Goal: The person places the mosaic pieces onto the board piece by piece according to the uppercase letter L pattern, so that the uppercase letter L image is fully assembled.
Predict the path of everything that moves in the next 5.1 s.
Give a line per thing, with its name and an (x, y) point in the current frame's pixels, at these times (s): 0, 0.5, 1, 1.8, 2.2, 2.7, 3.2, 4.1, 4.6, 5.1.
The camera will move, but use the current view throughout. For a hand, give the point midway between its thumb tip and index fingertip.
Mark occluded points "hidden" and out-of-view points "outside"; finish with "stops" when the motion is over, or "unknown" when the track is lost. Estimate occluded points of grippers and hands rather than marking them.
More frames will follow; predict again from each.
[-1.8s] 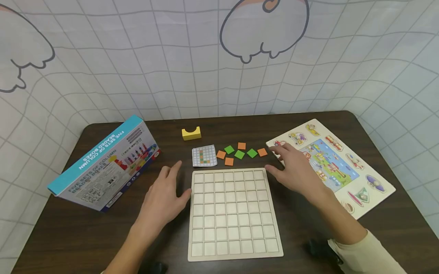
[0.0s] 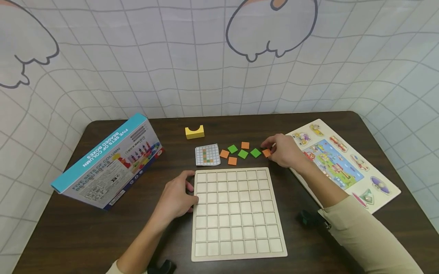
orange square mosaic tile: (267, 153) (266, 153) (265, 153) (253, 161) (244, 167) (232, 177) (225, 183) stops
right hand: (263, 152) (263, 152) (262, 153) (249, 162) (241, 168) (230, 177) (224, 183) stops

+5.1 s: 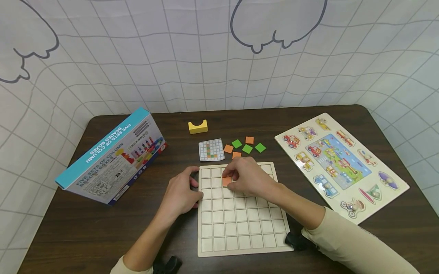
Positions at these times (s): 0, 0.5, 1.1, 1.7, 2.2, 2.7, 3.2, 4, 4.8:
right hand: (225, 180) (225, 180) (230, 175) (240, 166) (252, 155) (258, 148) stops

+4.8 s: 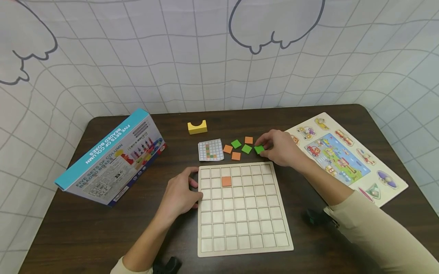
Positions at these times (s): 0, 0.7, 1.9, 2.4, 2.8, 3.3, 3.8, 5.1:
green square mosaic tile: (259, 149) (252, 159) (241, 177) (235, 183) (230, 188) (228, 191) stops
right hand: (256, 149) (250, 159) (238, 177) (232, 184) (229, 188) (227, 191) (227, 191) (230, 183)

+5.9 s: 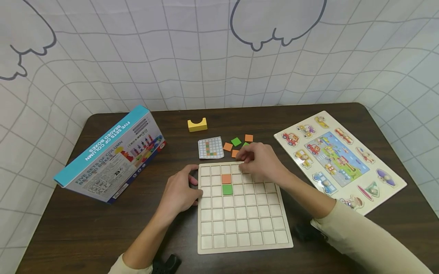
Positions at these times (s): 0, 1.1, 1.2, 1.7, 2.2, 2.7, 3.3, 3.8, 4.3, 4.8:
orange square mosaic tile: (235, 154) (236, 153) (236, 153) (236, 154) (236, 154) (237, 156) (237, 161) (236, 170) (233, 181) (231, 190)
right hand: (238, 162) (234, 155) (233, 155) (234, 154) (235, 155) (236, 157) (236, 163) (235, 170) (231, 181) (229, 190)

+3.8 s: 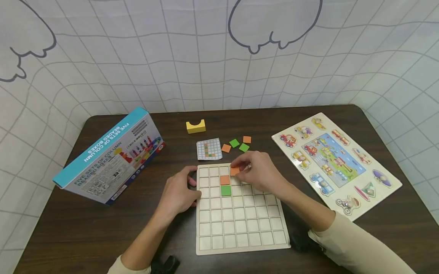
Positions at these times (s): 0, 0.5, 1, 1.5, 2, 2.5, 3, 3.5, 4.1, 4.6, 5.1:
orange square mosaic tile: (235, 171) (231, 182) (229, 191) (228, 196) (227, 200) stops
right hand: (233, 171) (229, 182) (228, 190) (227, 196) stops

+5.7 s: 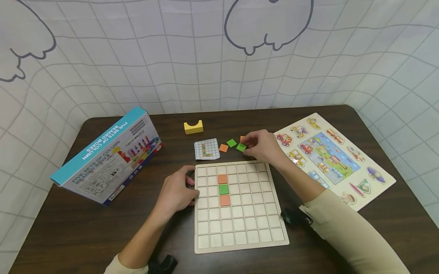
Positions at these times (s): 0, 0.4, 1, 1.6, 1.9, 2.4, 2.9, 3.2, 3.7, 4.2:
green square mosaic tile: (241, 147) (241, 147) (241, 147) (243, 149) (243, 149) (244, 152) (244, 156) (243, 159) (240, 165) (237, 172)
right hand: (242, 148) (239, 147) (238, 148) (239, 149) (241, 149) (241, 152) (241, 157) (239, 160) (237, 166) (234, 172)

